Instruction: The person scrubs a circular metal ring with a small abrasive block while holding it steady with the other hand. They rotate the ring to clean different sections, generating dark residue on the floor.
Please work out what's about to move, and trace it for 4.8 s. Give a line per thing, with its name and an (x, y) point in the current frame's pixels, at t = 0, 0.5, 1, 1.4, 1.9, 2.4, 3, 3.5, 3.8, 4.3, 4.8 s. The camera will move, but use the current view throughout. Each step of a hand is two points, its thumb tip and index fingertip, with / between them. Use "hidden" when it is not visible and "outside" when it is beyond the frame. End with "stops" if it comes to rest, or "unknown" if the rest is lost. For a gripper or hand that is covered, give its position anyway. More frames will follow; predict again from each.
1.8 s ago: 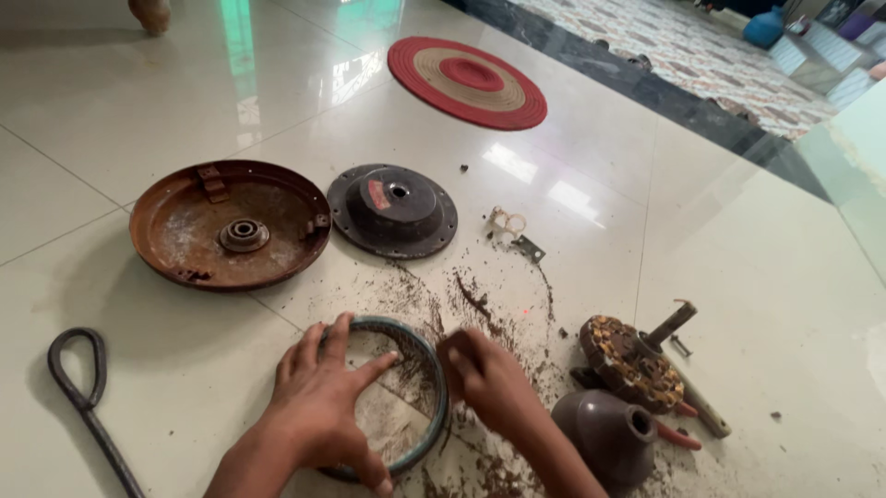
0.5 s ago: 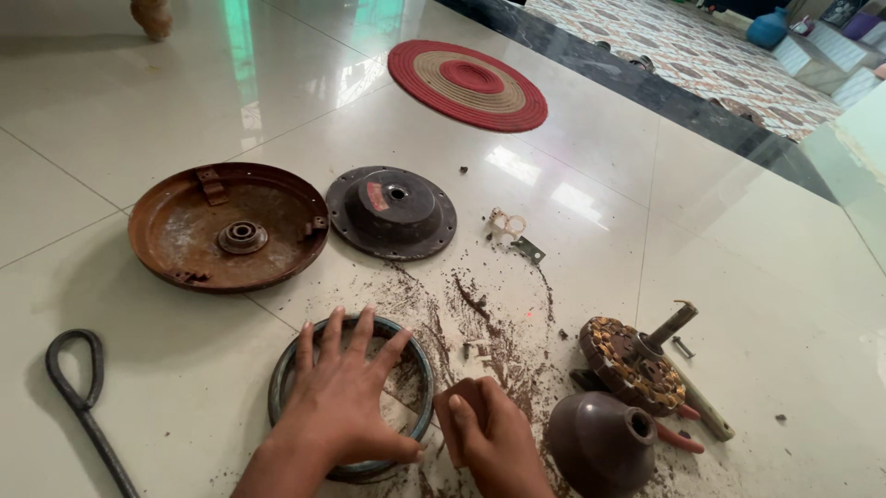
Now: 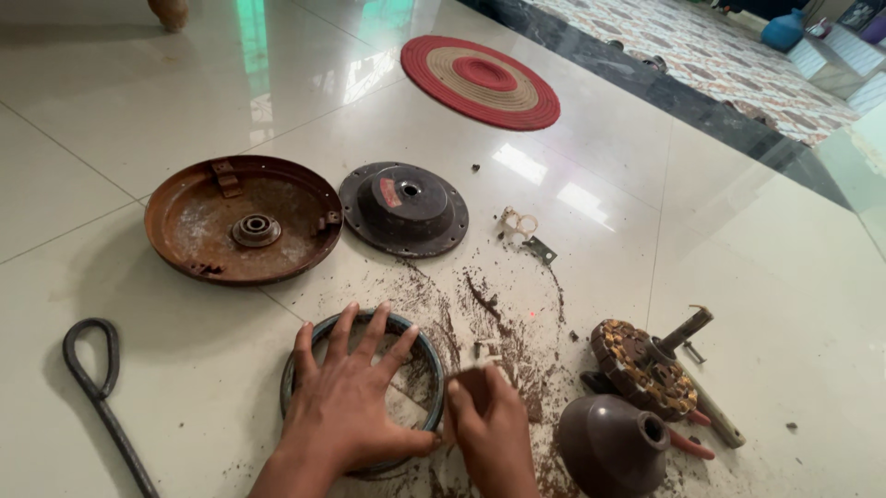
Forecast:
dark blue-grey metal ring: (363, 391) (364, 386) (368, 392) (364, 388) (361, 393) (365, 394) (368, 395) (356, 410) (352, 413) (364, 394) (368, 390)
small brown abrasive block: (468, 393) (469, 378) (468, 397) (464, 392) (455, 363) (460, 405) (476, 389) (460, 407) (453, 431) (463, 373) (469, 402)
left hand: (429, 449)/(408, 333) (428, 447)/(411, 329) (430, 448)/(411, 330) (424, 441)/(412, 334) (426, 435)/(409, 326) (425, 456)/(413, 353) (442, 428)/(412, 344) (404, 476)/(412, 341) (417, 424)/(399, 355) (437, 401)/(427, 338) (434, 473)/(397, 337)
right hand: (456, 382)/(466, 382) (458, 379)/(468, 379) (462, 384)/(469, 397) (454, 372)/(466, 358) (452, 372)/(460, 372) (453, 382)/(458, 373) (471, 377)/(478, 367) (456, 404)/(463, 394) (451, 434)/(463, 415) (455, 361)/(464, 362) (460, 391)/(468, 402)

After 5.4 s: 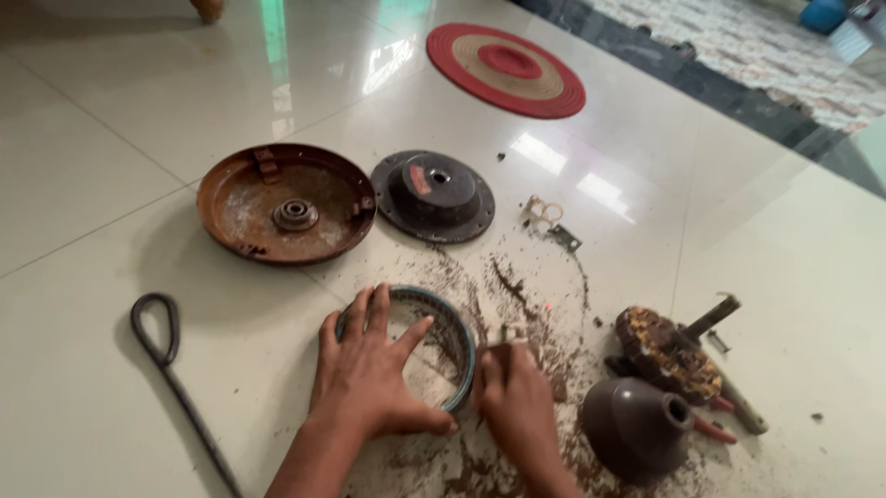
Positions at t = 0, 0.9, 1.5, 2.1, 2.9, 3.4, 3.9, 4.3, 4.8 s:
small brown abrasive block: (496, 362) (496, 346) (489, 342) (504, 365) (486, 383) (488, 379) (497, 381) (488, 333) (486, 340)
left hand: (453, 432)/(427, 317) (453, 424)/(429, 311) (439, 426)/(425, 318) (465, 414)/(432, 309) (435, 433)/(438, 310) (458, 431)/(436, 308) (461, 436)/(436, 310) (458, 432)/(436, 308) (458, 430)/(421, 293)
right hand: (490, 349)/(496, 357) (490, 352)/(495, 361) (483, 349)/(489, 351) (502, 363)/(505, 362) (476, 377)/(474, 377) (486, 366)/(488, 364) (490, 375)/(486, 382) (487, 338)/(486, 343) (478, 348)/(481, 346)

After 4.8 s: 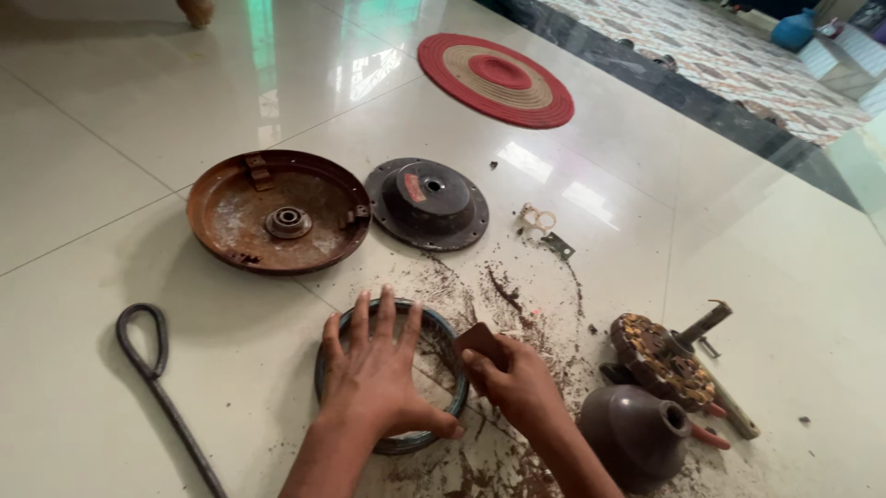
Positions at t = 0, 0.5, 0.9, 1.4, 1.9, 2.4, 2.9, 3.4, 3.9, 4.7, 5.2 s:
small brown abrasive block: (478, 347) (456, 331) (464, 325) (497, 355) (460, 376) (455, 383) (464, 356) (450, 411) (456, 364) (451, 366) (447, 371)
left hand: (451, 440)/(412, 300) (441, 433)/(427, 308) (441, 440)/(429, 305) (435, 454)/(433, 318) (448, 428)/(378, 308) (441, 444)/(397, 319) (440, 439)/(405, 305) (424, 451)/(416, 314) (435, 445)/(425, 315) (424, 449)/(422, 322) (425, 449)/(423, 323)
right hand: (469, 356)/(472, 353) (457, 336)/(468, 345) (461, 340)/(475, 348) (494, 352)/(507, 365) (483, 386)/(462, 362) (482, 397)/(456, 352) (492, 399)/(469, 356) (454, 447)/(446, 399) (475, 403)/(453, 366) (466, 397)/(445, 365) (458, 398)/(441, 367)

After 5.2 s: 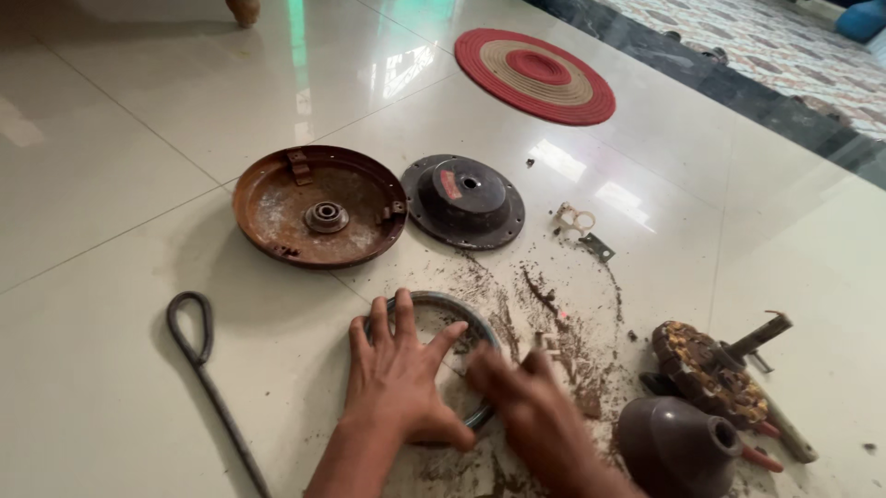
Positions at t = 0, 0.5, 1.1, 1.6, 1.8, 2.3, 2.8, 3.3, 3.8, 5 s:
dark blue-grey metal ring: (428, 365) (436, 357) (435, 353) (441, 353) (441, 352) (444, 352) (444, 349) (441, 343) (440, 343) (451, 332)
small brown abrasive block: (480, 371) (492, 348) (503, 366) (524, 375) (502, 395) (493, 377) (544, 394) (505, 365) (496, 372) (530, 357)
left hand: (457, 448)/(457, 321) (472, 430)/(456, 310) (469, 433)/(442, 301) (473, 426)/(443, 308) (474, 426)/(444, 304) (474, 424)/(426, 308) (484, 422)/(424, 297) (463, 423)/(444, 294) (463, 423)/(443, 296) (482, 409)/(448, 285)
right hand: (491, 399)/(475, 366) (509, 393)/(480, 368) (526, 391)/(512, 368) (562, 394)/(530, 353) (520, 428)/(508, 391) (513, 404)/(489, 367) (553, 432)/(542, 383) (526, 401)/(508, 353) (512, 412)/(493, 368) (567, 402)/(528, 358)

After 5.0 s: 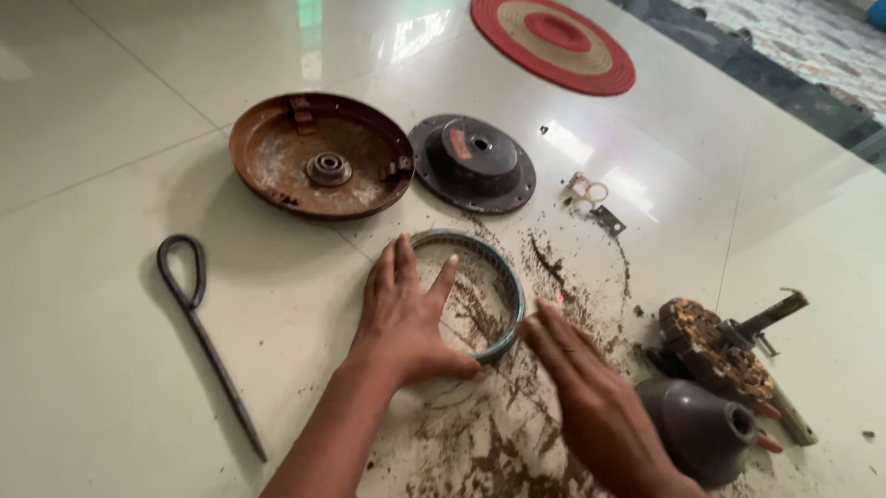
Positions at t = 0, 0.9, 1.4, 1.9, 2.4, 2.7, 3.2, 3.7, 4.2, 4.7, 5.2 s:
dark blue-grey metal ring: (453, 300) (452, 297) (453, 297) (453, 294) (457, 290) (462, 280) (454, 302) (453, 299) (461, 300) (454, 297) (457, 292)
small brown abrasive block: (532, 329) (515, 313) (480, 341) (524, 314) (485, 330) (492, 314) (494, 314) (497, 303) (492, 311) (498, 315) (502, 287)
left hand: (480, 378)/(452, 252) (482, 378)/(448, 252) (472, 375)/(449, 252) (481, 372)/(445, 250) (472, 359)/(451, 250) (476, 348)/(440, 252) (465, 349)/(409, 245) (477, 380)/(432, 243) (492, 379)/(451, 246) (490, 369)/(469, 252) (483, 371)/(467, 260)
right hand: (566, 376)/(530, 330) (530, 362)/(497, 316) (507, 363)/(485, 317) (571, 363)/(530, 314) (527, 351)/(478, 312) (531, 356)/(482, 307) (523, 350)/(498, 313) (500, 307)/(494, 279) (494, 316)/(489, 274) (501, 316)/(494, 269) (497, 313)/(482, 274)

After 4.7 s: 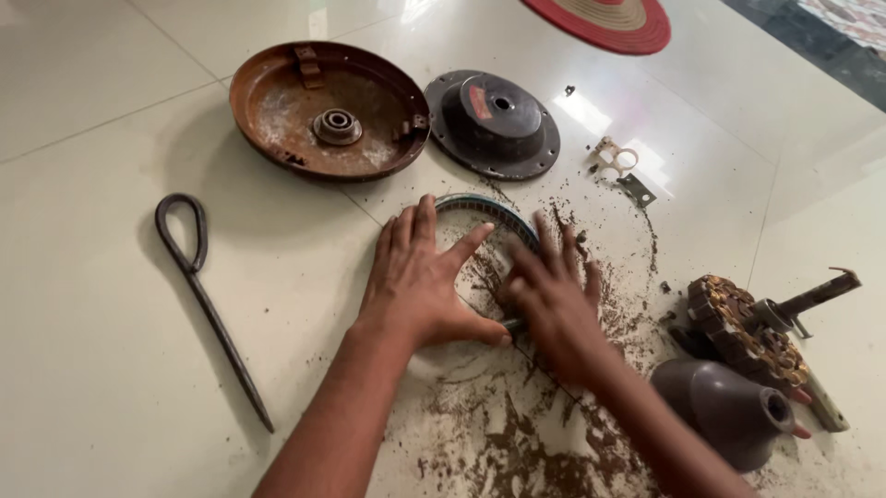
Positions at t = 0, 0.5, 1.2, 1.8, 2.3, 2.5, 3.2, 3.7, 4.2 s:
small brown abrasive block: (514, 286) (518, 258) (525, 266) (512, 300) (527, 267) (523, 275) (556, 270) (557, 369) (576, 327)
left hand: (503, 342)/(484, 221) (497, 343)/(482, 228) (502, 340)/(482, 228) (503, 336)/(468, 245) (502, 334)/(472, 243) (514, 319)/(459, 216) (511, 325)/(460, 218) (506, 339)/(456, 218) (528, 340)/(472, 253)
right hand: (516, 288)/(509, 239) (512, 284)/(497, 244) (519, 279)/(502, 240) (512, 326)/(510, 269) (521, 290)/(517, 246) (510, 298)/(529, 248) (534, 276)/(546, 233) (559, 397)/(563, 338) (591, 308)/(580, 302)

